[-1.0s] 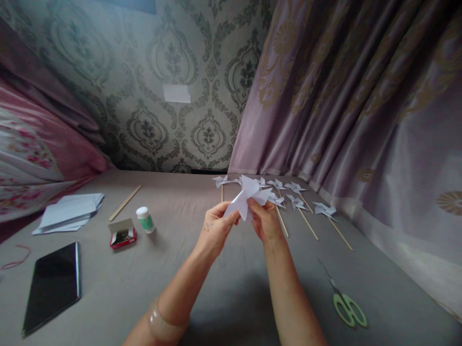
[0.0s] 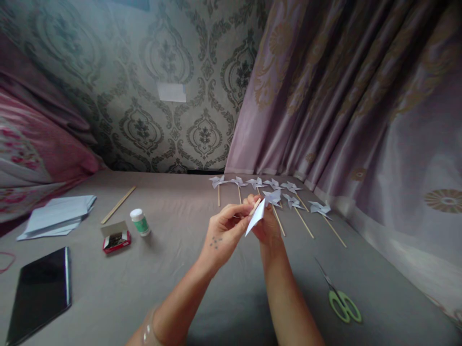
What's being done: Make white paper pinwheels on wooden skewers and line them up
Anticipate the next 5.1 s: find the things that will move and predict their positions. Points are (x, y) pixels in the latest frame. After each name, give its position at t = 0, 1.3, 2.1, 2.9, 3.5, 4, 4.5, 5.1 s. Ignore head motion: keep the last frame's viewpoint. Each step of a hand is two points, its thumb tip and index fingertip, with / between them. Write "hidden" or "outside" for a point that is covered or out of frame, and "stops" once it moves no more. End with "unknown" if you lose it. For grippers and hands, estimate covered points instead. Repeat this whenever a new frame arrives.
white paper pinwheel on a wooden skewer: (259, 212) (206, 188) (232, 193) (241, 202) (245, 204) stops
left hand: (255, 218)/(255, 212) (215, 195)/(206, 197) (235, 243)/(232, 237) (234, 247)/(231, 243) stops
right hand: (260, 203)/(255, 204) (211, 242)/(212, 249) (224, 250)/(222, 260) (246, 231)/(241, 222) (249, 237)/(240, 236) (255, 233)/(246, 227) (264, 228)/(258, 219) (259, 229)/(256, 216)

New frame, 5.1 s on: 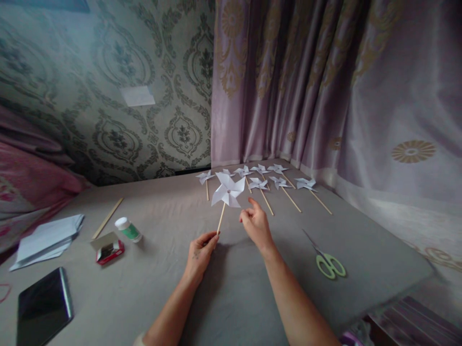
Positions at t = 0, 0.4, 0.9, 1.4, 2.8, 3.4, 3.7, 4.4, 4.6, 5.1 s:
white paper pinwheel on a wooden skewer: (228, 194) (227, 194) (228, 194) (227, 194) (235, 197) (210, 192) (211, 192) (231, 183) (233, 184) (236, 186)
right hand: (241, 214)/(238, 202) (244, 211)/(240, 204) (243, 214)/(239, 202) (247, 210)/(252, 195) (253, 213)/(248, 202) (220, 228)/(218, 230) (215, 230)/(215, 231) (236, 210)/(235, 211) (241, 206)/(240, 206) (243, 204)/(243, 203)

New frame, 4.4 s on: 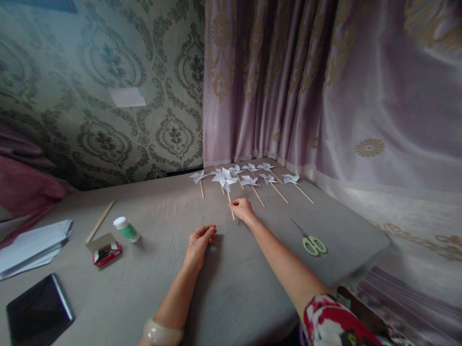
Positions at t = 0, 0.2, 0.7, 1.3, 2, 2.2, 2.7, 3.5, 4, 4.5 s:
left hand: (216, 227)/(216, 227) (216, 227)/(216, 227) (217, 227)/(216, 228) (217, 227)/(216, 228) (217, 227)/(216, 228) (216, 227)/(216, 228) (216, 227)/(216, 227) (207, 218)/(221, 224) (209, 221)/(219, 236) (213, 225)/(220, 238)
right hand: (230, 205)/(230, 207) (235, 201)/(234, 202) (237, 199)/(237, 199) (238, 200)/(237, 200) (237, 201)/(237, 202) (238, 203)/(238, 204) (239, 203)/(241, 205) (200, 225)/(205, 244) (207, 220)/(207, 245) (208, 222)/(209, 247)

